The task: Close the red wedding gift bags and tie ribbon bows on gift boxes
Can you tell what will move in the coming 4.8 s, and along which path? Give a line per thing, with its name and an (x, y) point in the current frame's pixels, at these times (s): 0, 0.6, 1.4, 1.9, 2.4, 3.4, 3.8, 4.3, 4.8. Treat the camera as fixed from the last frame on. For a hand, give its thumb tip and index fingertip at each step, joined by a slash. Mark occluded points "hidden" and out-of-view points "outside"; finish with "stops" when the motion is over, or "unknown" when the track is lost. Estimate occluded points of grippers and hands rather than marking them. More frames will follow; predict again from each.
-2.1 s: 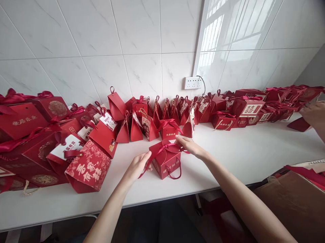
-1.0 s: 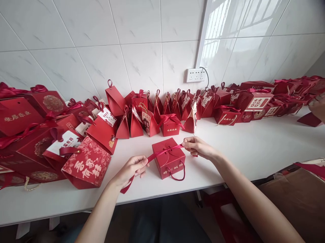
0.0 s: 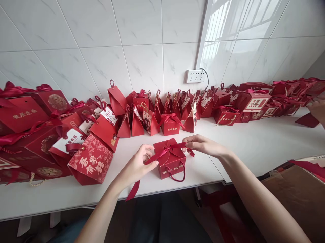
red gift box with satin ribbon: (170, 158) (170, 159) (170, 161) (170, 161) (169, 161) (169, 163) stops
left hand: (157, 161)/(153, 151) (157, 158)/(156, 154) (166, 141)/(165, 144) (163, 139)/(162, 143) (159, 158)/(153, 157) (167, 142)/(171, 146) (171, 138)/(165, 137) (164, 148)/(165, 147) (166, 146)/(169, 151)
right hand: (181, 145)/(187, 153) (165, 143)/(166, 148) (169, 145)/(166, 151) (169, 143)/(169, 140) (167, 144)/(165, 146) (165, 145)/(165, 148) (164, 145)/(164, 149) (165, 144)/(165, 148) (166, 145)/(168, 145)

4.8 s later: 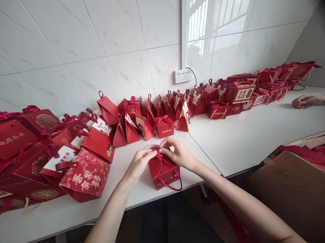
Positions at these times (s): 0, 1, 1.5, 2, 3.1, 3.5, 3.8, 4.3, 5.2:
left hand: (158, 150)/(162, 155) (152, 157)/(152, 159) (152, 166)/(152, 169) (150, 165)/(152, 167) (145, 160)/(145, 168) (147, 162)/(147, 171) (147, 163)/(147, 171) (149, 165)/(147, 174) (149, 170)/(145, 165)
right hand: (159, 149)/(161, 150) (172, 148)/(169, 155) (171, 149)/(178, 155) (162, 154)/(172, 160) (166, 155)/(176, 163) (171, 156)/(181, 159) (171, 157)/(181, 160) (168, 156)/(181, 163) (177, 152)/(180, 160)

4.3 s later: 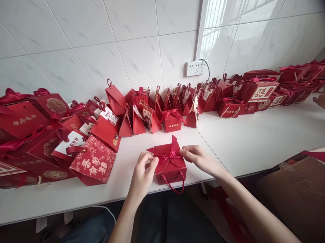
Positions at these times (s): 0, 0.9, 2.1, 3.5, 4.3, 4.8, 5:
red gift box with satin ribbon: (170, 164) (171, 164) (167, 166) (167, 167) (166, 168) (165, 169) (166, 170)
left hand: (156, 157)/(154, 165) (156, 162)/(152, 157) (146, 157)/(147, 151) (152, 156)/(147, 170) (146, 166)/(146, 164) (151, 163)/(154, 157) (153, 162)/(157, 157)
right hand: (177, 150)/(190, 159) (187, 147)/(188, 156) (180, 162)/(193, 173) (173, 142)/(189, 154) (186, 136)/(190, 146) (162, 162)/(156, 159) (163, 162)/(156, 157)

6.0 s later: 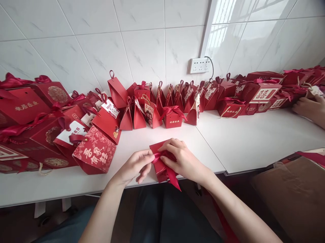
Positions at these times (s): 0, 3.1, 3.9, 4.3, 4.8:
red gift box with satin ribbon: (164, 162) (171, 163) (163, 161) stops
left hand: (155, 155)/(150, 164) (153, 153)/(150, 167) (149, 147)/(151, 147) (162, 149)/(164, 150) (162, 151)/(164, 153)
right hand: (163, 156)/(158, 154) (180, 147)/(178, 153) (178, 195)/(182, 207) (157, 186)/(163, 209) (190, 163)/(192, 186)

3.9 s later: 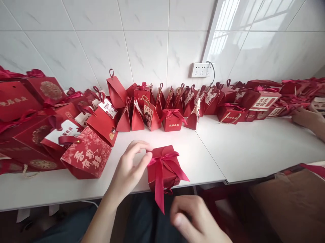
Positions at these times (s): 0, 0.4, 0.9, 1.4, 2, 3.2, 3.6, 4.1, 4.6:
left hand: (149, 152)/(150, 153) (162, 155)/(164, 156) (162, 157)/(164, 159) (165, 158)/(165, 160) (165, 157)/(166, 160) (166, 160)/(167, 163) (166, 158)/(166, 162) (165, 157)/(166, 161) (158, 151)/(159, 148)
right hand: (179, 209)/(182, 221) (155, 197)/(161, 223) (192, 171)/(192, 196) (188, 173)/(193, 184) (196, 178)/(192, 185) (182, 189)/(186, 206) (183, 188)/(187, 208) (182, 187)/(187, 210) (201, 153)/(198, 170)

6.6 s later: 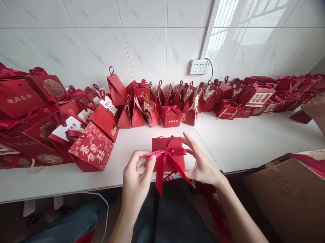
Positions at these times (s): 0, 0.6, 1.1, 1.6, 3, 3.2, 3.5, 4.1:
red gift box with satin ribbon: (168, 155) (182, 168) (183, 168) (184, 165) (208, 156) (228, 152) (291, 149) (322, 168)
left hand: (154, 155)/(152, 158) (179, 196)/(193, 202) (179, 196)/(198, 204) unknown
right hand: (175, 172)/(184, 131) (186, 187)/(220, 147) (187, 186)/(219, 148) (188, 183)/(217, 147) (212, 176)/(242, 143) (231, 174)/(273, 142) outside/(293, 148) outside

